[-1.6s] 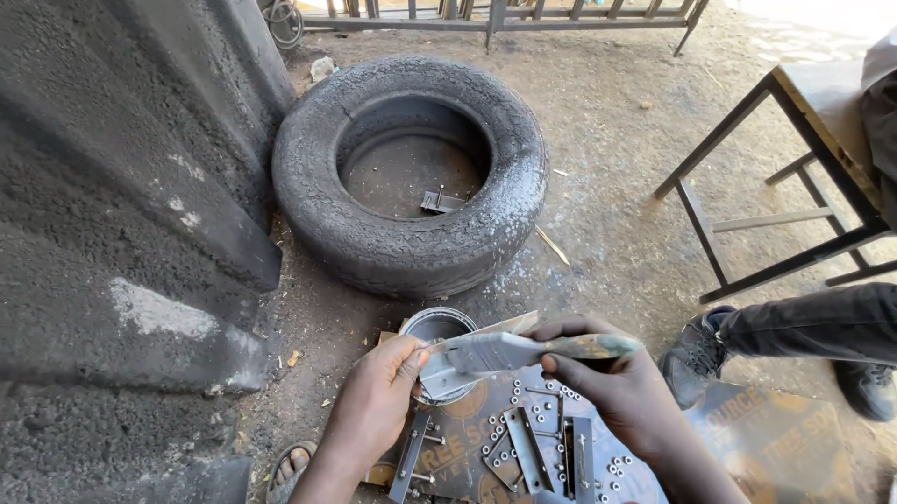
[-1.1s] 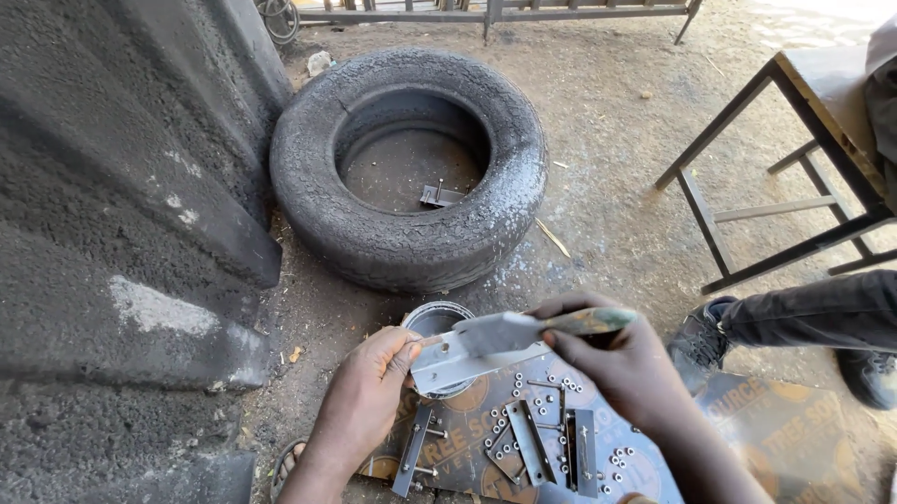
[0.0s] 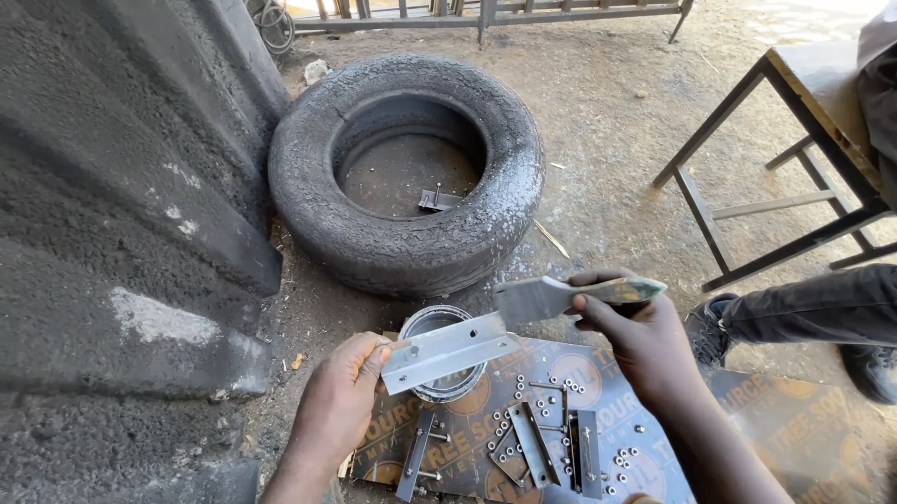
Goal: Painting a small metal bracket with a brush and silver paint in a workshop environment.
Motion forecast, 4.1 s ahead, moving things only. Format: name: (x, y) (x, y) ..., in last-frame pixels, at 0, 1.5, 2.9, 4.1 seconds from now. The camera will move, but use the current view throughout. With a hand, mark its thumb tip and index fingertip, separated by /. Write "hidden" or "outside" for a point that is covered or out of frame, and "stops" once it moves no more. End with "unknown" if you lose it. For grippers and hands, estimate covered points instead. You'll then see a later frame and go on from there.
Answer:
flat paintbrush: (568, 295) (504, 322) (479, 324) (554, 288)
left hand: (382, 350)/(400, 364) (391, 358)/(408, 376) (397, 358)/(421, 368) (383, 350)/(406, 354)
right hand: (576, 301)/(571, 286) (517, 330)/(507, 310) (491, 324)/(486, 311) (563, 288)/(558, 273)

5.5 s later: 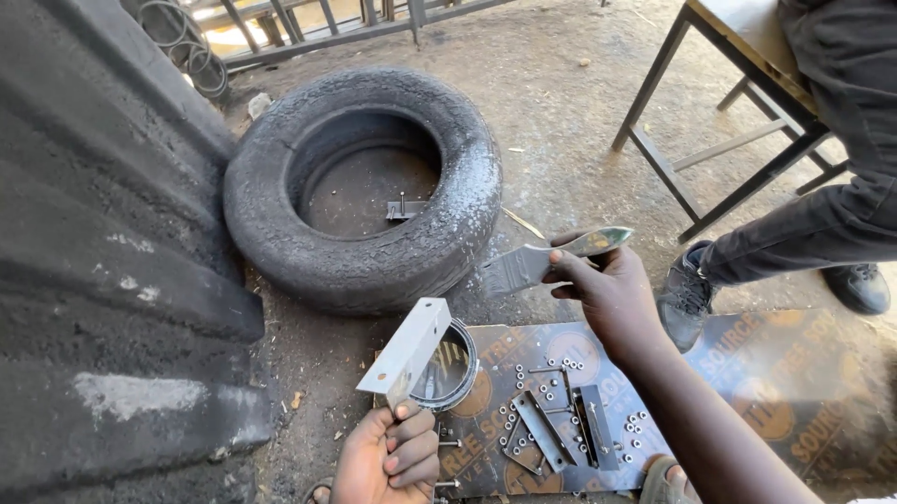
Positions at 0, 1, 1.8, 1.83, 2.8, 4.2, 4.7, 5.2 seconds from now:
flat paintbrush: (549, 260) (498, 283) (538, 270) (538, 269) (508, 316) (459, 388) (460, 386) (455, 392)
silver-painted angle bracket: (408, 351) (394, 352) (417, 347) (413, 348) (365, 356) (384, 346) (389, 352) (387, 354)
left hand: (405, 407)/(397, 415) (392, 416)/(391, 428) (418, 407)/(412, 421) (416, 406)/(411, 420) (354, 389)/(358, 415) (369, 386)/(372, 420) stops
right hand: (554, 254)/(551, 248) (506, 291)/(503, 276) (544, 270)/(544, 258) (543, 270)/(542, 258) (534, 300)/(520, 302) (476, 382)/(481, 391) (477, 371)/(486, 375) (471, 382)/(475, 377)

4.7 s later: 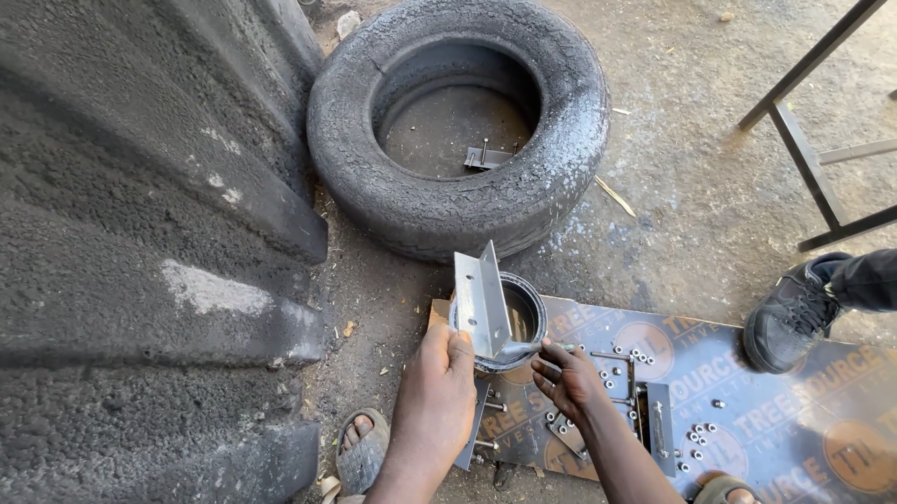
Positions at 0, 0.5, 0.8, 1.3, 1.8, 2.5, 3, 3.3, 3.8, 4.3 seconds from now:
silver-painted angle bracket: (481, 300) (479, 302) (482, 303) (469, 328) (481, 354) (476, 408) (477, 362) (495, 350) (541, 362) (542, 369)
metal strip with two long bolts: (561, 430) (561, 430) (561, 430) (561, 430) (561, 430) (561, 430) (563, 424) (567, 419) (680, 352) (601, 361)
left hand: (456, 336)/(458, 370) (455, 334)/(460, 371) (456, 332)/(462, 371) (454, 343)/(464, 362) (469, 335)/(460, 360) (457, 373)/(452, 362) (438, 343)/(439, 361) (448, 332)/(453, 342) (474, 327)/(484, 354) (479, 326)/(489, 354)
right hand: (544, 340)/(552, 346) (536, 350)/(540, 346) (541, 344)/(549, 345) (508, 352)/(510, 341) (489, 351)/(493, 356) (571, 325)/(565, 320) (574, 446)/(572, 448) (577, 434)/(572, 442) (704, 368)/(669, 370) (616, 363)/(592, 370)

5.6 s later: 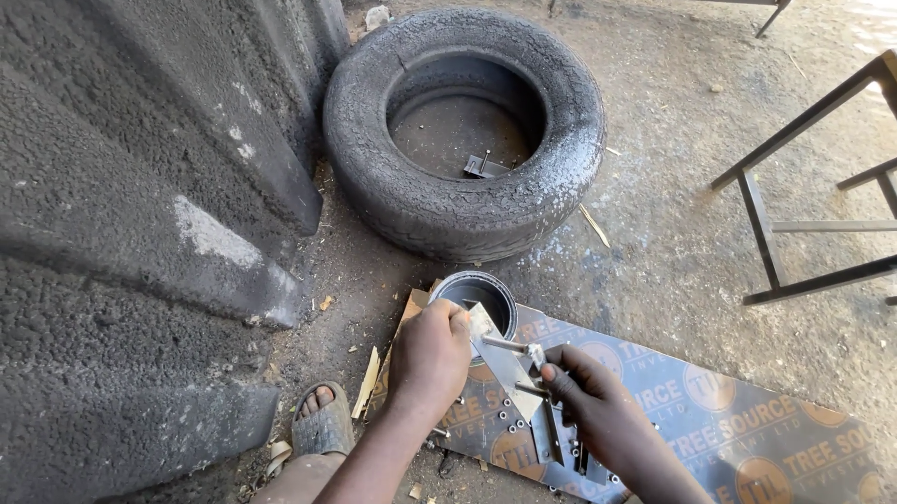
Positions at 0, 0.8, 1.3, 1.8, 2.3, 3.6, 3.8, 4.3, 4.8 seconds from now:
silver-painted angle bracket: (503, 361) (511, 366) (496, 323) (513, 316) (519, 327) (470, 383) (451, 393) (440, 367) (438, 339)
metal strip with two long bolts: (533, 364) (514, 356) (498, 319) (510, 317) (511, 310) (485, 376) (468, 389) (453, 361) (447, 328)
left hand: (460, 313)/(464, 331) (467, 323)/(478, 344) (439, 313)/(455, 325) (451, 320)/(462, 317) (454, 313)/(459, 314) (468, 411)/(460, 346) (431, 425)/(447, 342) (407, 390)/(433, 314) (395, 357)/(424, 283)
right hand: (542, 368)/(536, 383) (535, 376)/(535, 382) (558, 351)/(566, 388) (523, 359)/(519, 363) (529, 359)/(526, 373) (549, 450)/(553, 435) (566, 422)/(568, 405) (560, 388)/(568, 372) (498, 336)/(522, 324)

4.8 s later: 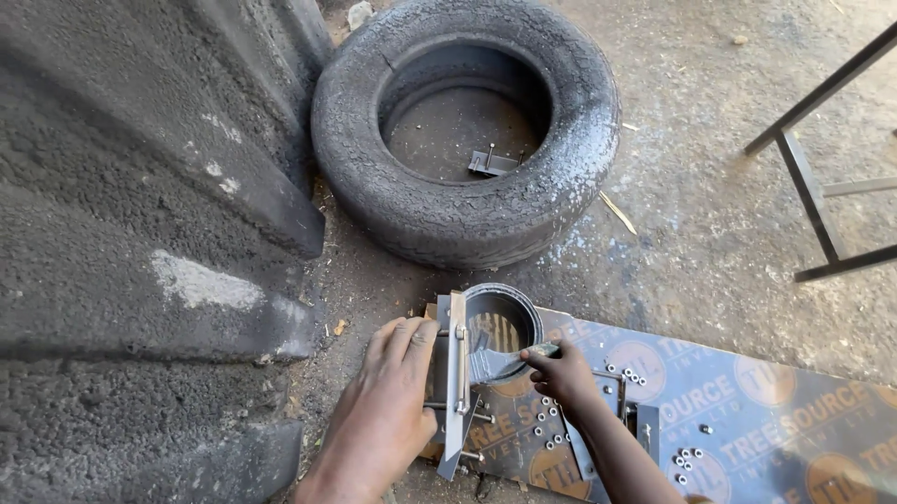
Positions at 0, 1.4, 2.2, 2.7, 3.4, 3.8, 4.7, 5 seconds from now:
flat paintbrush: (507, 361) (532, 319) (817, 392) (829, 329) (840, 304) (850, 320) (776, 319) (764, 334)
silver-painted angle bracket: (453, 381) (457, 347) (556, 445) (580, 435) (676, 451) (636, 443) (591, 417) (575, 407)
metal strip with two long bolts: (461, 371) (468, 342) (564, 434) (584, 449) (684, 468) (645, 459) (593, 408) (574, 393)
left hand: (408, 406)/(431, 319) (414, 377)/(432, 292) (555, 490)/(541, 363) (587, 385)/(583, 402) outside/(659, 387) (660, 489)/(618, 378) (612, 481)/(596, 351) (588, 478)/(572, 337)
right hand: (521, 354)/(547, 335) (569, 296)/(571, 311) (755, 352)/(749, 334) (758, 308)/(750, 292) (766, 292)/(743, 261) (770, 305)/(736, 276) (718, 298)/(722, 296) (703, 314)/(706, 306)

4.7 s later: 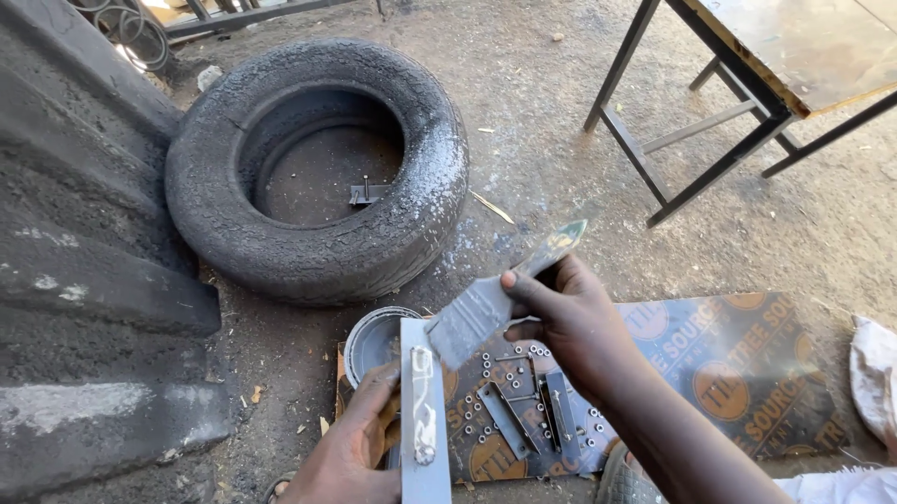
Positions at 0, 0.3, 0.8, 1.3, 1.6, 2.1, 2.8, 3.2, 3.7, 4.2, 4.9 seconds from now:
flat paintbrush: (502, 294) (488, 310) (521, 271) (496, 327) (507, 322) (497, 339) (478, 376) (490, 317) (470, 342) (515, 294) (520, 277)
silver-painted angle bracket: (423, 413) (411, 408) (427, 412) (477, 463) (471, 469) (438, 440) (386, 399) (405, 410) (392, 401) (437, 437) (361, 389)
metal strip with two long bolts: (423, 405) (408, 397) (430, 408) (488, 471) (482, 474) (448, 438) (393, 382) (411, 393) (394, 375) (450, 428) (367, 357)
left hand: (437, 465)/(429, 353) (421, 468)/(407, 346) (437, 473)/(428, 352) outside/(499, 420) outside/(489, 414) outside/(450, 385) (405, 438)/(387, 346) (417, 451)/(404, 346) (409, 437)/(393, 342) (444, 490)/(444, 372) (316, 385)/(366, 383)
right hand: (506, 279)/(516, 275) (492, 297)/(499, 288) (523, 262)/(533, 253) (502, 327)/(480, 308) (519, 318)/(499, 299) (503, 332)/(486, 316) (486, 384)/(481, 373) (501, 326)/(502, 306) (483, 333)/(482, 331) (523, 289)/(528, 276) (532, 267)/(549, 271)

